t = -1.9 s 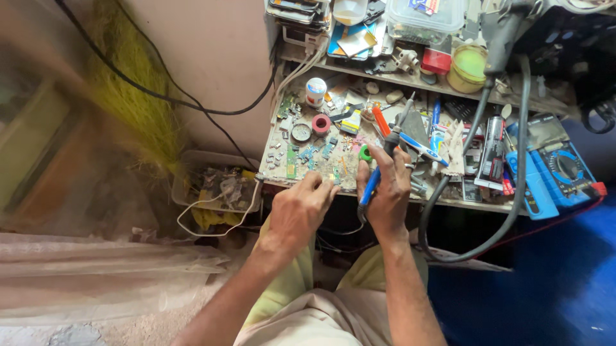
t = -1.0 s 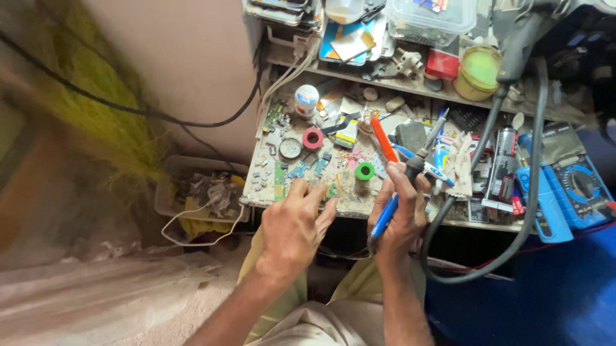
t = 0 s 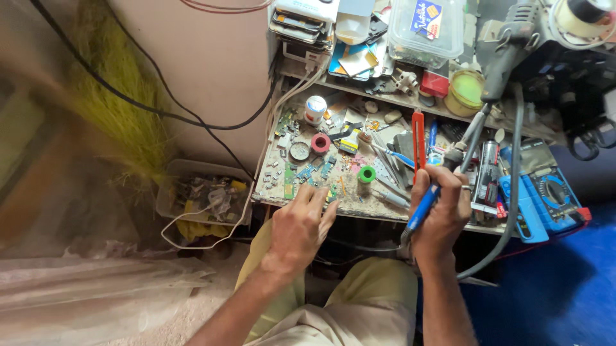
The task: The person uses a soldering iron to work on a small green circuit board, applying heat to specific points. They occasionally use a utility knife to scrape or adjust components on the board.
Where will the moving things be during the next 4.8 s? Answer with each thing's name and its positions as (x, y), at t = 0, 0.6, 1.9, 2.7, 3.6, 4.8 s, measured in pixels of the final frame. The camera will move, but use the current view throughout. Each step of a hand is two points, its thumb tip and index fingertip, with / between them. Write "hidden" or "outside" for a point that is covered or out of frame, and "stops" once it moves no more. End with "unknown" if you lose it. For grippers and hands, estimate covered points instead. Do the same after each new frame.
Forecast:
blue-handled soldering iron: (442, 176) (466, 196) (399, 273) (390, 273) (389, 274) (411, 271)
orange utility knife: (420, 146) (432, 169) (373, 244) (365, 243) (364, 244) (375, 248)
small green circuit board: (332, 194) (334, 194) (341, 216) (343, 218) (343, 217) (346, 222)
left hand: (336, 204)/(327, 191) (334, 205)/(329, 193) (334, 214)/(337, 211) (337, 218)/(338, 214) (337, 218)/(338, 215) (339, 223)/(342, 216)
right hand: (420, 170)/(433, 168) (435, 198)/(453, 194) (384, 272)/(387, 270) (378, 272)/(379, 272) (375, 274)/(377, 274) (389, 275)/(403, 268)

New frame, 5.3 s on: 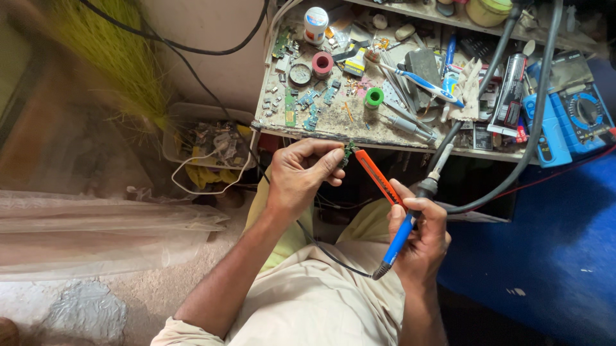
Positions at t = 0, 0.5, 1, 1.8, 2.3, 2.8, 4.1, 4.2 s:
blue-handled soldering iron: (418, 202) (407, 219) (400, 218) (430, 208) (425, 202) (429, 204) (426, 100) (425, 98)
orange utility knife: (379, 180) (372, 181) (366, 180) (381, 185) (376, 184) (377, 183) (396, 82) (394, 81)
small green circuit board: (347, 153) (344, 158) (342, 157) (343, 157) (345, 157) (345, 157) (329, 133) (328, 129)
left hand: (338, 153)/(341, 148) (334, 154)/(338, 152) (334, 156)/(337, 151) (333, 155)/(338, 149) (335, 158)/(341, 151) (335, 158)/(340, 152) (323, 136)/(325, 125) (322, 133)/(325, 121)
right hand: (395, 207)/(411, 202) (387, 214)/(395, 218) (380, 216)/(387, 220) (402, 214)/(425, 207) (400, 211)/(423, 200) (400, 210)/(424, 200) (401, 107)/(412, 94) (399, 105)/(409, 94)

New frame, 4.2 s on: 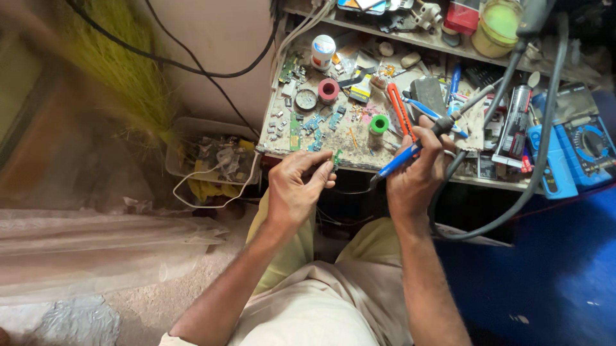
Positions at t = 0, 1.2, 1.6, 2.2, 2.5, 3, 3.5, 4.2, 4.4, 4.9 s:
blue-handled soldering iron: (433, 135) (446, 197) (452, 194) (409, 193) (397, 189) (391, 187) (389, 188) (388, 188) (388, 188) (401, 194)
orange utility knife: (402, 113) (405, 129) stops
left hand: (330, 163)/(333, 151) (343, 122)/(339, 96) (379, 141)/(377, 101) (371, 141)/(370, 120) (367, 143)/(369, 121) (366, 142)/(368, 122) (366, 142)/(367, 122) (365, 143)/(367, 122) (365, 143)/(367, 122) (365, 143)/(371, 117)
right hand: (407, 139)/(417, 130) (453, 200)/(450, 181) (458, 199)/(460, 181) (403, 186)/(413, 177) (388, 181)/(398, 169) (380, 182)/(391, 168) (378, 182)/(388, 167) (376, 183)/(385, 168) (376, 182)/(384, 168) (392, 187)/(400, 173)

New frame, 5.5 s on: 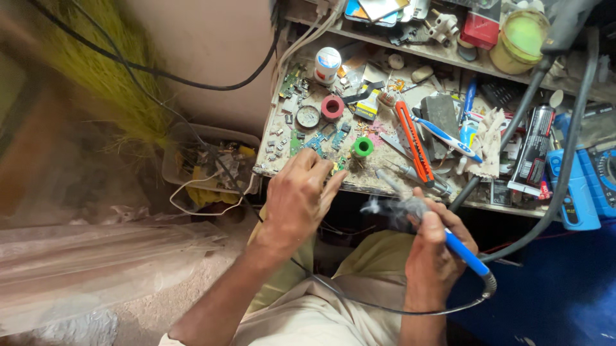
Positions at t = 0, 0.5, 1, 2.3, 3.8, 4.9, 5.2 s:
blue-handled soldering iron: (431, 223) (403, 214) (398, 211) (400, 212) (402, 209) (409, 210) (386, 201)
left hand: (343, 174)/(331, 171) (340, 173)/(332, 171) (340, 173)/(332, 171) (344, 172)/(337, 170) (344, 171)/(337, 166) (326, 170)/(320, 161) (323, 172)/(319, 164)
right hand: (433, 215)/(429, 203) (394, 209)/(398, 197) (389, 206)/(395, 195) (388, 205)/(397, 195) (391, 203)/(398, 192) (400, 204)/(404, 191) (375, 197)/(382, 183)

